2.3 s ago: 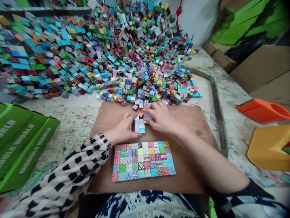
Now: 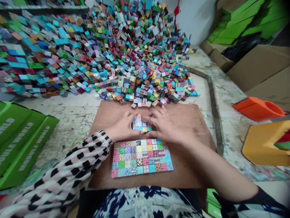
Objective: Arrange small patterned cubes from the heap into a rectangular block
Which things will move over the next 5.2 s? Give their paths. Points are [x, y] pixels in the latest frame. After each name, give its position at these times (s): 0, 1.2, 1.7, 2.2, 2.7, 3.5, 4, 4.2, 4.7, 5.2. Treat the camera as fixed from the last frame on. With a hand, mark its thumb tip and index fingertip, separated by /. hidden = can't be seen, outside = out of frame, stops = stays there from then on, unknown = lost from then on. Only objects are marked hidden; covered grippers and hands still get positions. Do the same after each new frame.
strip of turquoise and red cubes: [149, 126] [149, 121] [150, 120] [145, 116] [143, 116] stops
left hand: [142, 132]/[140, 116] [144, 130]/[139, 116] [144, 130]/[138, 116] [143, 129]/[140, 114] [143, 130]/[139, 115] [143, 132]/[142, 114] [144, 131]/[145, 121] [144, 131]/[145, 121] [144, 132]/[146, 121] [157, 121]/[154, 117]
right hand: [146, 134]/[143, 120] [152, 126]/[144, 116] [151, 124]/[153, 121] [149, 122]/[150, 121] [151, 116]/[147, 117] [148, 113]/[143, 107] [143, 114]/[138, 113] [147, 112]/[140, 109] [156, 124]/[151, 115] [162, 122]/[155, 114]

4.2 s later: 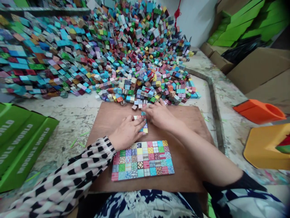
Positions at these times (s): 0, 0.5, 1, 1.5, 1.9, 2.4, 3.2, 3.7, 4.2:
light blue cube: hidden [153, 119] [158, 120] [160, 122] [156, 121] [136, 111] hidden hidden hidden
cluster of red, blue and purple cubes: hidden [157, 121] [163, 120] [166, 121] [167, 120] [169, 119] [172, 118] stops
left hand: [145, 134]/[146, 123] [144, 134]/[147, 123] [158, 123]/[155, 119] [160, 125]/[157, 123] [156, 123]/[152, 122] [136, 113]/[134, 110] [137, 114]/[140, 113] [140, 119]/[141, 109] [138, 127]/[137, 114]
right hand: [148, 114]/[141, 111] [157, 126]/[152, 117] [163, 124]/[156, 116] [165, 125]/[161, 122] [167, 122]/[164, 121] [154, 120]/[152, 119] [148, 117]/[144, 113] [147, 118]/[143, 110] [149, 121]/[145, 111]

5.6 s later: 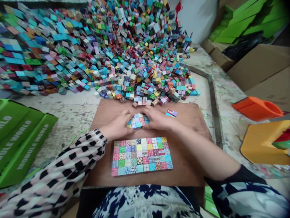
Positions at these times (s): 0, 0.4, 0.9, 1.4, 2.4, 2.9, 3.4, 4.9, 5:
left hand: [134, 130]/[138, 115] [137, 128]/[138, 117] [138, 129]/[138, 115] [135, 129]/[136, 114] [129, 126]/[129, 112] [125, 121]/[128, 115] stops
right hand: [144, 127]/[136, 115] [142, 128]/[139, 119] [146, 128]/[145, 115] [144, 128]/[143, 114] [168, 118]/[168, 106] unknown

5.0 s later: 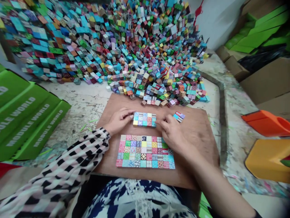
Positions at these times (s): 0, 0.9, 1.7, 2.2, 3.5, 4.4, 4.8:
small block of pastel patterned cubes: [145, 119] [143, 119] [141, 119] [143, 117] [144, 111] stops
cluster of red, blue and purple cubes: [179, 117] [179, 117] [179, 117] [179, 117] [190, 119] [186, 131] [184, 133]
clump of yellow and brown cubes: hidden hidden hidden hidden [185, 122] [172, 123] [172, 123]
left hand: [133, 116]/[136, 113] [133, 116]/[137, 113] [138, 126]/[138, 113] [136, 119]/[142, 109] [172, 124]/[174, 115] [170, 125]/[178, 120] [172, 127]/[175, 123]
right hand: [162, 126]/[154, 123] [149, 124]/[144, 125] [146, 123]/[147, 114] [149, 130]/[147, 122] [190, 119]/[190, 116] [183, 135]/[181, 125] [182, 136]/[179, 129]

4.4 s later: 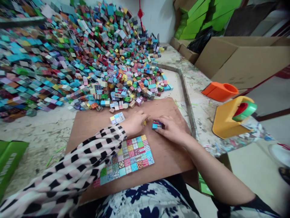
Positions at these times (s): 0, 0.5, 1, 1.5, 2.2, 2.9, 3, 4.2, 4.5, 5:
cluster of red, blue and purple cubes: [158, 125] [156, 127] [153, 125] [153, 124] [160, 124] [154, 122] [154, 122] stops
lilac cube: hidden hidden hidden hidden hidden hidden hidden [138, 100] [138, 108] [139, 107]
left hand: [143, 125]/[149, 117] [145, 126]/[147, 121] [145, 127]/[154, 115] [146, 127]/[152, 117] [145, 125]/[149, 122] [147, 127]/[152, 120] [145, 126]/[150, 120] [137, 103]/[136, 102] [136, 110]/[135, 110] [139, 108]/[137, 111]
right hand: [157, 129]/[153, 120] [156, 131]/[152, 125] [153, 131]/[148, 116] [153, 129]/[145, 117] [160, 128]/[156, 123] [154, 128]/[147, 117] [152, 128]/[147, 117] [149, 107]/[141, 98] [146, 106]/[140, 98] [141, 116]/[139, 106]

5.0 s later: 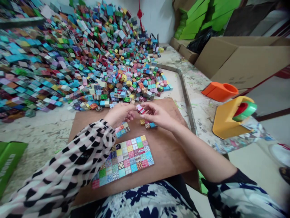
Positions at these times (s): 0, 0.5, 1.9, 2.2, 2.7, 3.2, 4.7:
lilac cube: [139, 107] [142, 129] [144, 125] [145, 126] hidden hidden [139, 125]
red and white cube: [142, 111] [157, 115] [164, 123] [164, 122] [157, 122] hidden [156, 122]
left hand: [139, 108]/[136, 112] [142, 128]/[139, 130] [145, 127]/[146, 124] [147, 129]/[148, 125] [146, 127]/[146, 122] [147, 126]/[146, 121] [126, 110]/[129, 108]
right hand: [140, 116]/[139, 106] [156, 117]/[153, 112] [164, 125]/[157, 119] [163, 126]/[157, 119] [154, 126]/[150, 120] [152, 126]/[146, 121] [153, 110]/[154, 110]

